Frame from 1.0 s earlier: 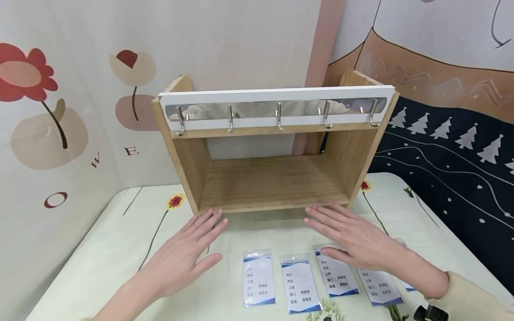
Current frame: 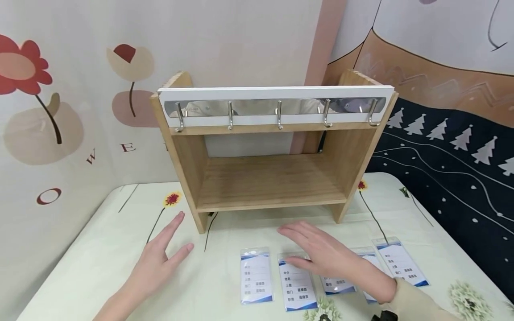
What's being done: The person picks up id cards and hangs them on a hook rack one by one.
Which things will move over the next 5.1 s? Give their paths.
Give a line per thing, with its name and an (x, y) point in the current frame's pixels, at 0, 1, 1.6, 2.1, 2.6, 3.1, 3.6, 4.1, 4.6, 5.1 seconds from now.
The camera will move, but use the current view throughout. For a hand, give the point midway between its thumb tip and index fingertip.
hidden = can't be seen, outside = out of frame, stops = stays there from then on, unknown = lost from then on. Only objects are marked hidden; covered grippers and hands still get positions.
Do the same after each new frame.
blue and white ID card: (256, 276) (256, 276) (256, 276) (256, 276) (257, 275) (256, 274) (256, 274) (254, 268) (252, 255) (251, 234)
left hand: (181, 229) (183, 218) (192, 223) stops
right hand: (275, 246) (254, 246) (254, 251) (255, 257) (253, 259) (253, 258) (249, 255) (248, 246) (248, 235) (249, 219)

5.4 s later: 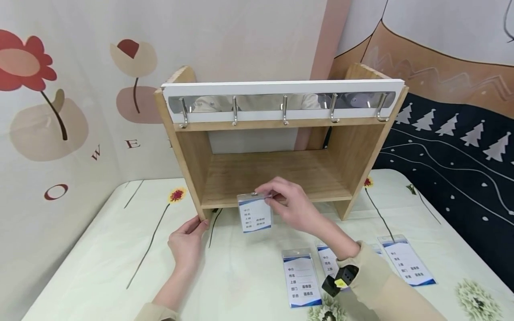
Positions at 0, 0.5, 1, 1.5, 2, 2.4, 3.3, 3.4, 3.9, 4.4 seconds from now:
blue and white ID card: (255, 213) (250, 194) (240, 184) (234, 175) (225, 163) (213, 158) (188, 151) (185, 149) (185, 149) (184, 157)
right hand: (254, 198) (248, 180) (241, 171) (235, 162) (228, 151) (216, 144) (191, 136) (189, 135) (187, 129) (186, 128)

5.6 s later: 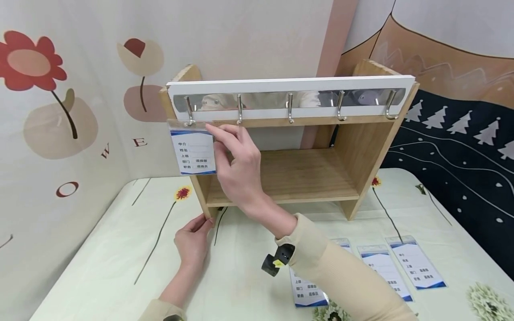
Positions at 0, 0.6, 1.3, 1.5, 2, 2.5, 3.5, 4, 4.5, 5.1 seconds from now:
right hand: (204, 133) (241, 163) (278, 198) (285, 208) (297, 231) (301, 250) (302, 259) (302, 260) (302, 258) (300, 255)

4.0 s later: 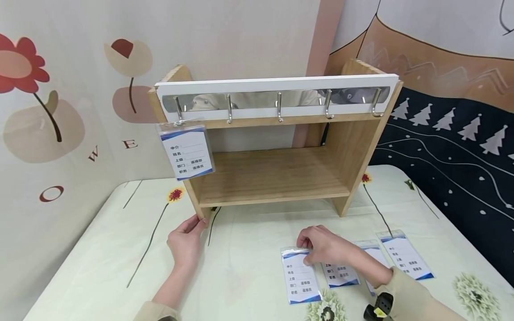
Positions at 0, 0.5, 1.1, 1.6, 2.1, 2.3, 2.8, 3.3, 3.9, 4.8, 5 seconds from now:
blue and white ID card: (301, 276) (301, 275) (301, 274) (297, 272) (294, 264) (293, 261) (292, 260) (292, 259) (289, 252) (283, 230) (276, 221)
right hand: (295, 257) (295, 255) (293, 252) (289, 247) (288, 239) (288, 237) (288, 236) (288, 235) (288, 232) (282, 214) (277, 205)

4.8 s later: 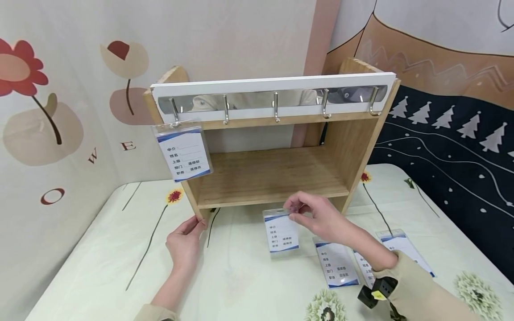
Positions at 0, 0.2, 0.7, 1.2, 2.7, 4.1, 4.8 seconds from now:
blue and white ID card: (281, 231) (275, 222) (265, 200) (245, 182) (229, 156) (230, 147) (230, 147)
right hand: (280, 215) (275, 205) (266, 183) (247, 162) (230, 124) (276, 188) (302, 220)

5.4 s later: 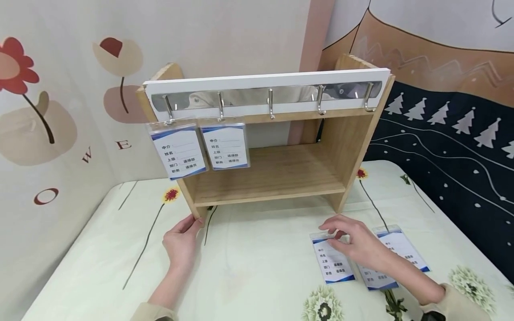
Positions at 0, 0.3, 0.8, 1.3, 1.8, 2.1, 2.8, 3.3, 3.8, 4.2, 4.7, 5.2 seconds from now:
blue and white ID card: (333, 258) (333, 258) (333, 258) (333, 258) (330, 258) (330, 258) (329, 255) (326, 255) (324, 255) stops

